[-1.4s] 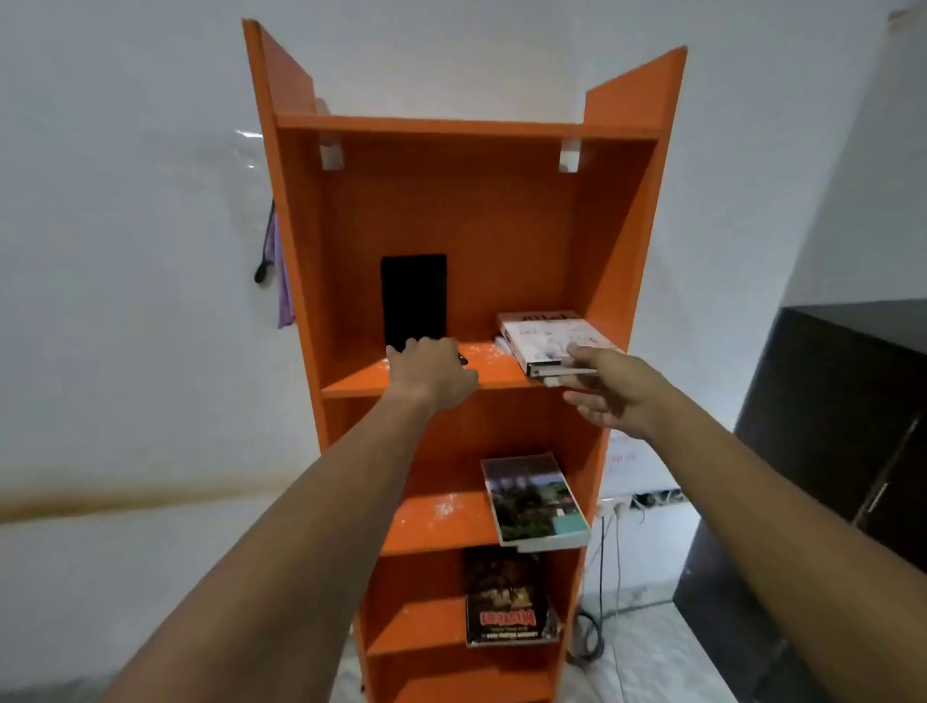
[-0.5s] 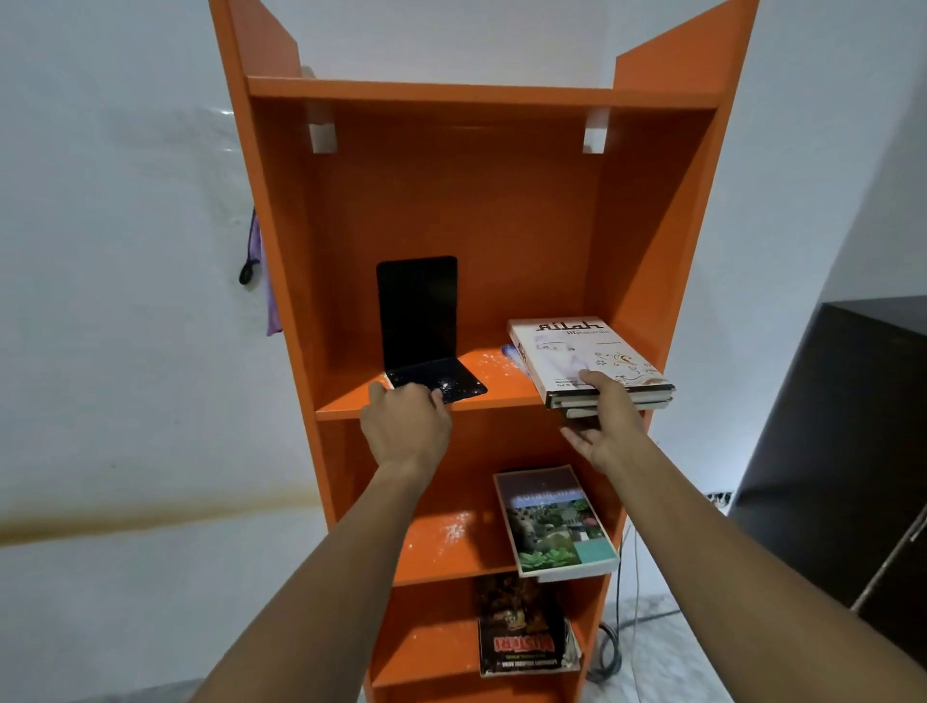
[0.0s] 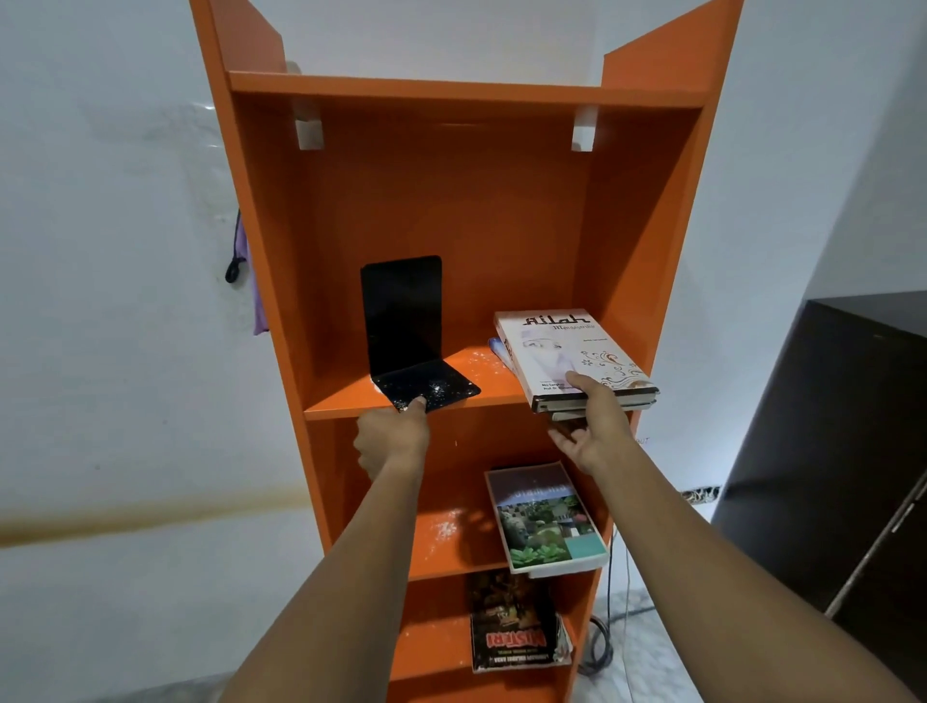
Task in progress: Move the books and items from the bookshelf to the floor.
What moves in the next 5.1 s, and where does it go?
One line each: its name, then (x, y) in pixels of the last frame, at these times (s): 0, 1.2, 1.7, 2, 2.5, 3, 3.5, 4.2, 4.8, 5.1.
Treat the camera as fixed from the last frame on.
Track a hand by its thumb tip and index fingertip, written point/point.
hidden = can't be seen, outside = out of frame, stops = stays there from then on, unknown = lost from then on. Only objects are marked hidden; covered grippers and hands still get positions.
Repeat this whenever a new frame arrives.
black metal bookend: (408, 339) outside outside outside outside outside stops
book stack with white Allah cover: (572, 358) outside outside outside outside outside outside outside outside hidden
worn dark Misteri magazine: (514, 620) (514, 620) (514, 620) (514, 620) (514, 620) (514, 620) (518, 665) (474, 637) outside outside
kolam hias garden-cover books: (545, 517) (545, 517) (545, 517) (545, 517) (545, 517) (545, 517) (545, 517) (544, 523) (554, 665) outside
left hand: (419, 398)/(408, 422) outside outside outside outside outside (498, 673)/(503, 683) (464, 659)/(460, 650) outside outside
right hand: (559, 380)/(573, 386) outside outside outside outside (527, 660)/(526, 655) (530, 693)/(531, 688) (531, 547)/(543, 557) outside outside

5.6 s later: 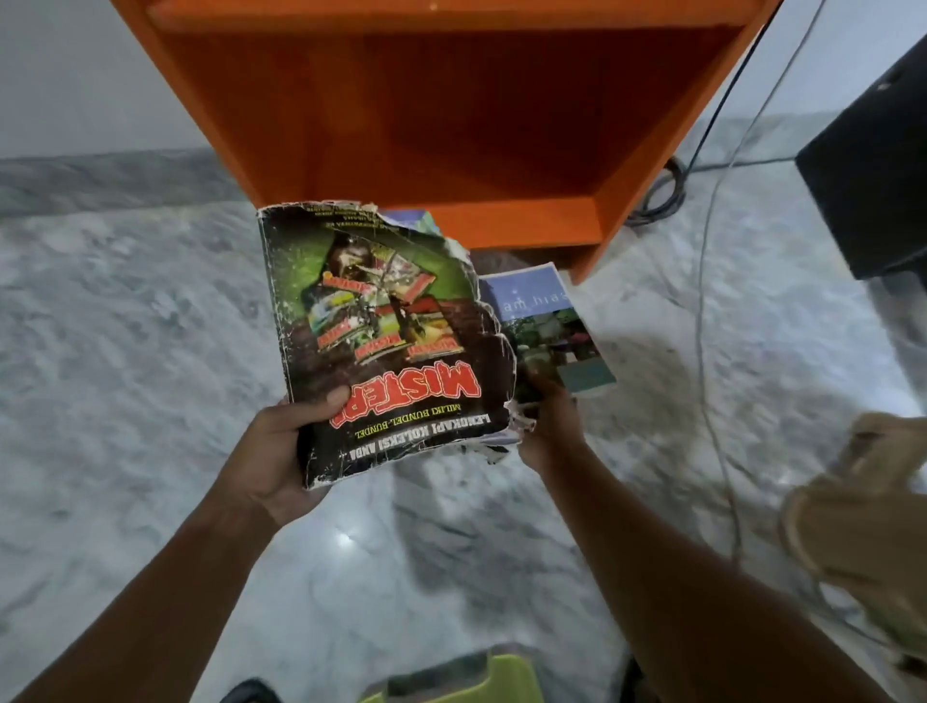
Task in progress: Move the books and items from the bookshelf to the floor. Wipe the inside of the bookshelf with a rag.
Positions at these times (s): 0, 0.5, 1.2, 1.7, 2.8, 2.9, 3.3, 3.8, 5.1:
worn dark Misteri magazine: (388, 338) (516, 302) (515, 350) hidden hidden hidden hidden hidden hidden
kolam hias garden-cover books: (546, 330) (610, 398) hidden hidden hidden hidden hidden hidden hidden
left hand: (356, 395)/(378, 370) (492, 374)/(499, 353) (483, 413)/(472, 403) unknown
right hand: (518, 376)/(514, 378) (536, 416)/(515, 411) (574, 412)/(550, 419) unknown

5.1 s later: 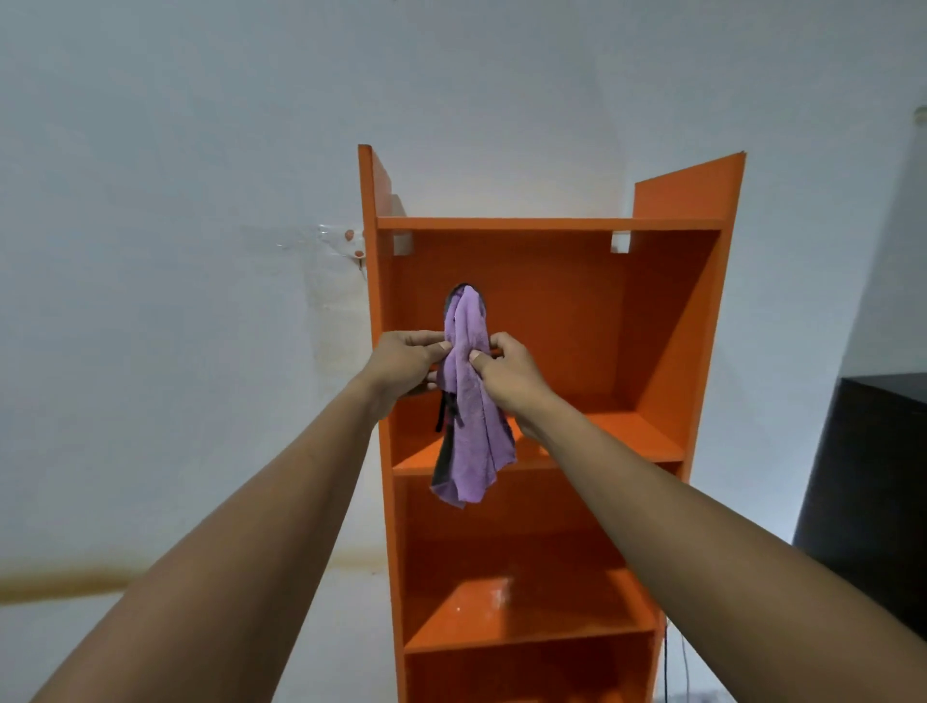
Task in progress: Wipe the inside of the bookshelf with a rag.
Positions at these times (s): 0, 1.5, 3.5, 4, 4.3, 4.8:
purple rag: (469, 399) (539, 430) hidden (457, 482) (449, 503) (444, 506)
left hand: (446, 342)/(460, 343) (499, 419)/(498, 439) (394, 431)/(390, 432) (393, 425)/(393, 426) (391, 439)/(385, 447) (369, 453)/(391, 461)
right hand: (474, 354)/(469, 357) (516, 414)/(501, 413) unknown

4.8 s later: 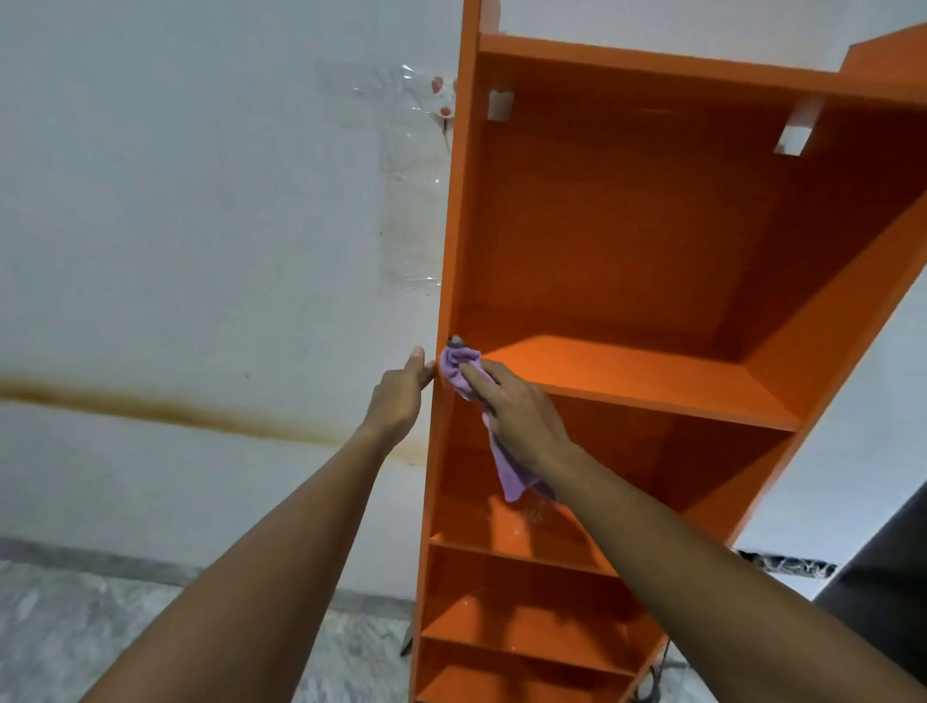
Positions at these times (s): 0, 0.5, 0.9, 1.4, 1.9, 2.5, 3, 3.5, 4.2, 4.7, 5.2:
purple rag: (490, 420) (500, 423) (699, 461) (715, 524) (660, 550) (635, 528) (597, 525) (561, 559) (549, 516) (537, 551) (482, 568)
left hand: (417, 346)/(439, 360) (450, 380)/(452, 359) (602, 448)/(598, 390) (650, 538)/(638, 478) (576, 529)/(563, 500) (547, 501)/(529, 485) (540, 495)/(528, 481) (535, 489)/(520, 473) (504, 485)/(491, 478) (500, 482)/(490, 472) (438, 529)/(419, 529)
right hand: (492, 416)/(467, 374) (496, 418)/(487, 400) (724, 427)/(706, 399) (735, 502)/(732, 477) (630, 540)/(641, 511) (624, 483)/(629, 480) (571, 486)/(560, 475) (568, 554)/(547, 542) (532, 469)/(530, 458) (503, 513)/(494, 520) (480, 565)/(467, 553)

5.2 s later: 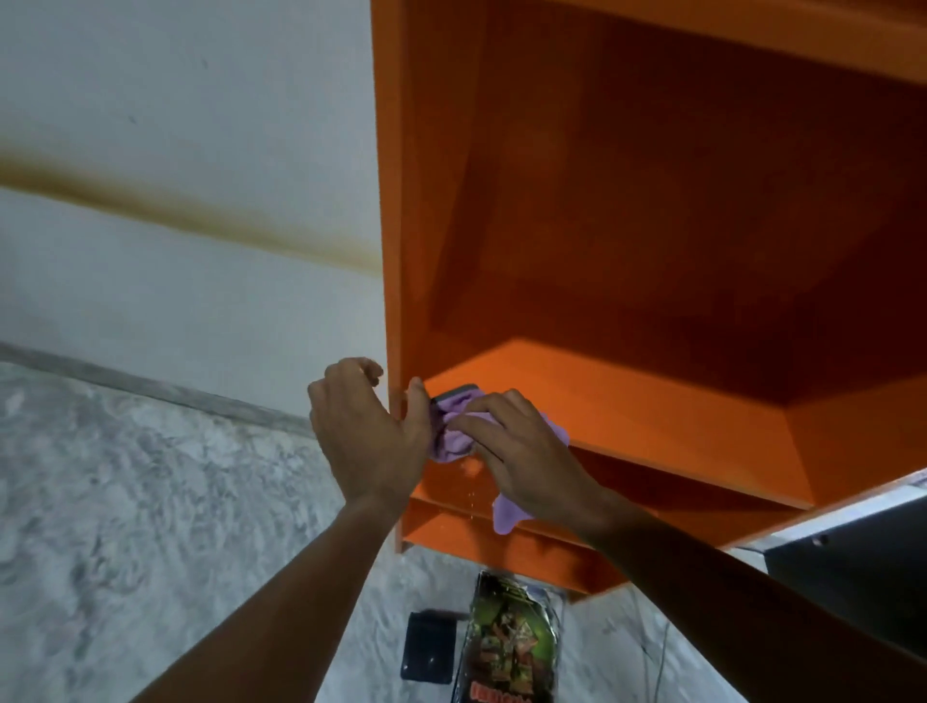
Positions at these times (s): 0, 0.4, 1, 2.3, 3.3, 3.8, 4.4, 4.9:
purple rag: (481, 442) (488, 334) (454, 425) (542, 466) (646, 556) (620, 480) (553, 455) (521, 525)
left hand: (411, 380)/(381, 376) (400, 362)/(398, 355) (396, 362)/(398, 359) (491, 481)/(469, 424) (551, 567)/(557, 515) (541, 486)/(530, 453) (529, 481)/(525, 445) (495, 482)/(492, 450)
right hand: (479, 438)/(460, 419) (487, 260)/(489, 258) (433, 372)/(434, 360) (551, 444)/(548, 412) (682, 540)/(682, 519) (610, 458)/(616, 443) (533, 434)/(530, 419) (498, 492)/(483, 480)

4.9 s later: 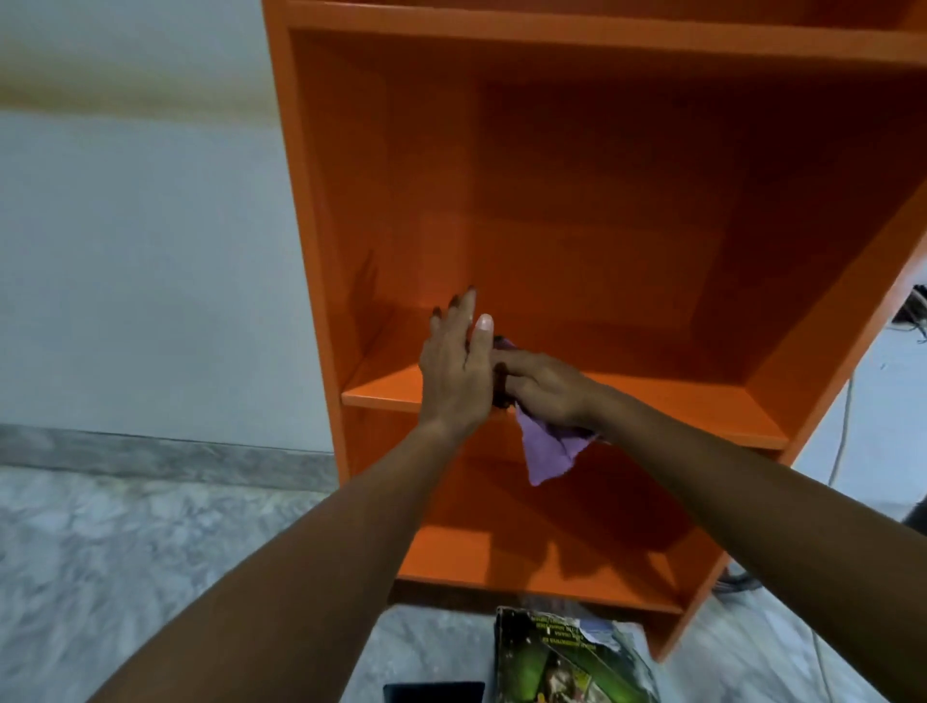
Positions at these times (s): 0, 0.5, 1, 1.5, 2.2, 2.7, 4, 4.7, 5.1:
purple rag: (543, 432) (542, 480) (522, 379) (453, 355) (417, 450) (535, 479) (684, 499) (658, 588) (619, 567)
left hand: (484, 316)/(472, 290) (402, 430)/(384, 388) (388, 389)/(377, 386) (387, 388)/(378, 386) (324, 404)/(334, 381) (339, 467)/(334, 395) (523, 515)/(507, 405) (561, 578)/(549, 515) (503, 549)/(492, 526)
right hand: (496, 378)/(470, 372) (514, 412)/(473, 400) (488, 337)/(495, 340) (390, 308)/(399, 324) (365, 405)/(354, 399) (533, 449)/(507, 443) (701, 458)/(674, 407) (690, 527)/(671, 515) (598, 548)/(608, 561)

